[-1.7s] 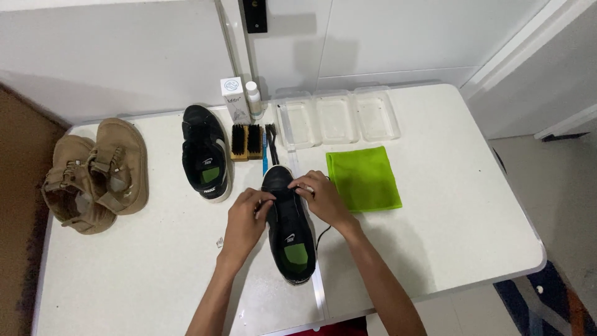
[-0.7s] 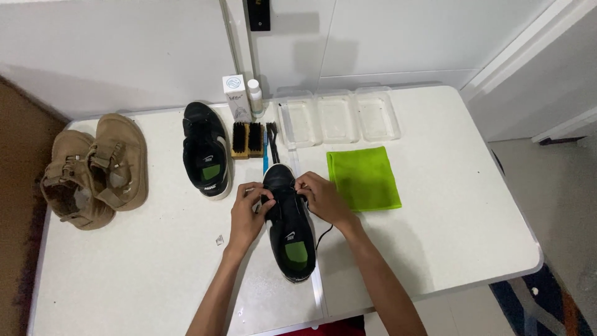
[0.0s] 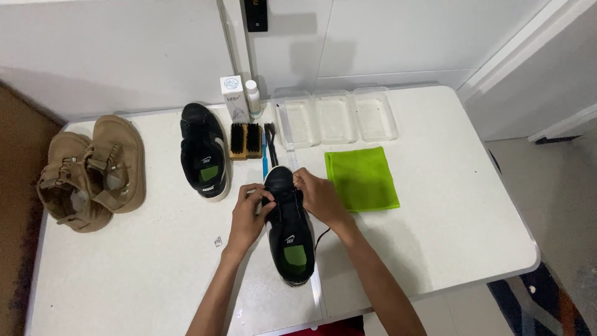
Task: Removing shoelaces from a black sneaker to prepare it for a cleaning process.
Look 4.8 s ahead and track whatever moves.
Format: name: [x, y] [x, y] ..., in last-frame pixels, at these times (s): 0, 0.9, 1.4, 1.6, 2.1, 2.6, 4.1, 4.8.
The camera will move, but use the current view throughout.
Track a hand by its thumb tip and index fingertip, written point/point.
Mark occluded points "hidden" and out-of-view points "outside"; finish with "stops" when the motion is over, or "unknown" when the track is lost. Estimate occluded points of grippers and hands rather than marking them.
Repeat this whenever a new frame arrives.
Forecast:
black shoelace: [298, 193] [307, 197] [314, 201] [312, 214] [309, 209] stops
right hand: [299, 184]/[297, 187] [304, 188]/[303, 188] [316, 186]/[301, 185] [306, 198]/[298, 186] [305, 179]/[297, 177] [302, 196]/[296, 189] [300, 192]/[300, 188] [309, 183]/[304, 179]

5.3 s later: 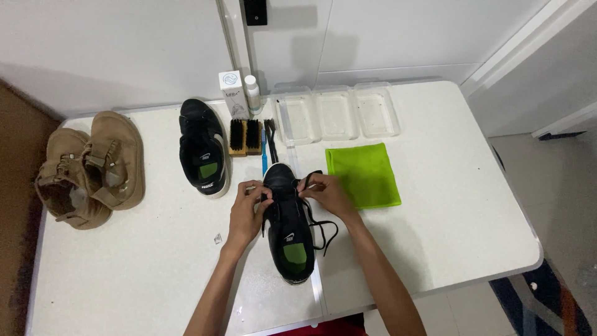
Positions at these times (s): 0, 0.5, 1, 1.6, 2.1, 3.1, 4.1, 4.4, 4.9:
black shoelace: [308, 204] [306, 201] [309, 198] [307, 200] [308, 199] [308, 201] [311, 190] [307, 203] [305, 204]
right hand: [296, 194]/[297, 187] [302, 191]/[298, 181] [300, 179]/[297, 181] [299, 193]/[300, 188] [301, 187]/[300, 186] [298, 192]/[298, 192] [327, 166]/[321, 166] [301, 193]/[307, 189] [297, 195]/[295, 189]

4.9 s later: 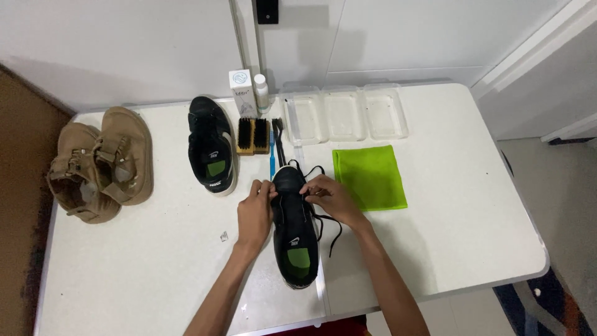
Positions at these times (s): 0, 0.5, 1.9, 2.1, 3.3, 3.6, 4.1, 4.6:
left hand: [272, 194]/[271, 194] [283, 199]/[277, 199] [272, 190]/[269, 193] [275, 193]/[267, 188] [279, 196]/[275, 199] [252, 186]/[260, 188] [278, 195]/[274, 197] [274, 193]/[268, 190]

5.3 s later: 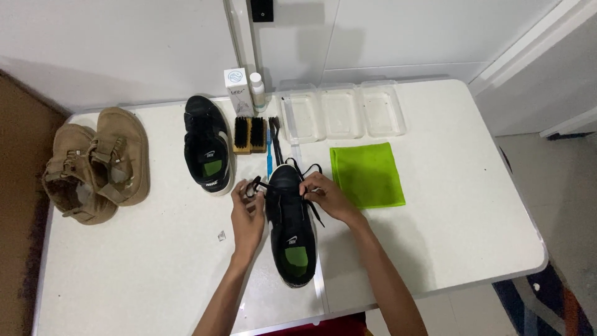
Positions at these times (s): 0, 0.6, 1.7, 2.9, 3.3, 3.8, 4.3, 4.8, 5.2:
black shoelace: [301, 193] [304, 193] [297, 188] [297, 185] [296, 180] [303, 177] [303, 178] [293, 195] [299, 183]
left hand: [261, 194]/[245, 182] [281, 200]/[277, 200] [266, 198]/[268, 200] [275, 195]/[271, 189] [278, 197]/[277, 201] [289, 209]/[283, 218] [281, 206]/[272, 208] [286, 202]/[290, 211] [250, 202]/[258, 211]
right hand: [302, 192]/[299, 191] [303, 191]/[300, 191] [303, 192]/[301, 192] [302, 193]/[299, 190] [302, 188]/[299, 178] [286, 211]/[279, 191] [289, 211]/[281, 199] [290, 198]/[287, 191] [324, 175]/[320, 166]

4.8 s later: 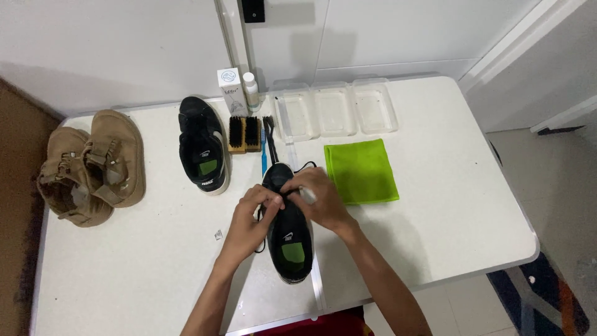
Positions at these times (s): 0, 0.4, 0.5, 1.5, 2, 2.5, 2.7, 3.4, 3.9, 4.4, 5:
black shoelace: [287, 190] [294, 179] [298, 180] [308, 185] [295, 183] [292, 187] [290, 189] [294, 186] [288, 189] [284, 187] [287, 191]
left hand: [281, 197]/[285, 206] [245, 197]/[253, 206] [239, 189]/[247, 199] [285, 222]/[297, 213] [262, 191]/[264, 185] [288, 203]/[296, 200] [277, 193]/[281, 190] [264, 193]/[271, 191] [266, 193]/[271, 190] [272, 194]/[275, 192] [280, 200]/[283, 199]
right hand: [285, 194]/[282, 187] [318, 172]/[314, 163] [314, 182]/[308, 167] [322, 158]/[321, 151] [293, 204]/[292, 200] [291, 182]/[290, 178] [286, 199]/[286, 192] [287, 205]/[286, 202] [287, 205]/[286, 202] [280, 195]/[281, 194] [287, 190]/[280, 191]

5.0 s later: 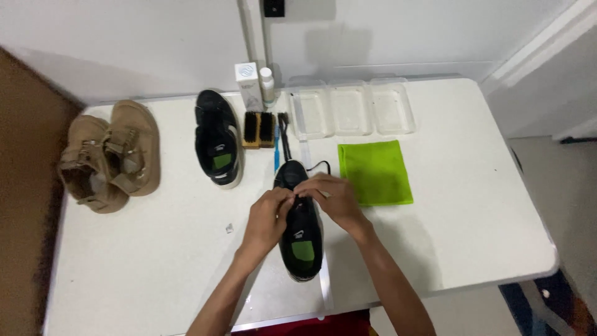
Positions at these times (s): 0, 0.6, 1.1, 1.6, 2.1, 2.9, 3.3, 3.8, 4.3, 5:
black shoelace: [300, 189] [312, 187] [317, 181] [319, 180] [314, 179] [308, 177] [298, 181] [307, 179] [308, 179] [292, 143]
left hand: [293, 198]/[296, 197] [296, 208]/[291, 204] [289, 214]/[283, 191] [301, 237]/[298, 214] [294, 194]/[292, 189] [305, 226]/[302, 215] [276, 191]/[282, 181] [301, 186]/[301, 178] [296, 187]/[298, 182] [286, 147]/[290, 141]
right hand: [301, 188]/[294, 188] [301, 209]/[298, 208] [291, 233]/[299, 239] [311, 229]/[311, 232] [303, 222]/[313, 233] [312, 191]/[309, 174] [316, 178]/[315, 173] [306, 179]/[299, 155] [305, 168]/[307, 166] [289, 150]/[299, 143]

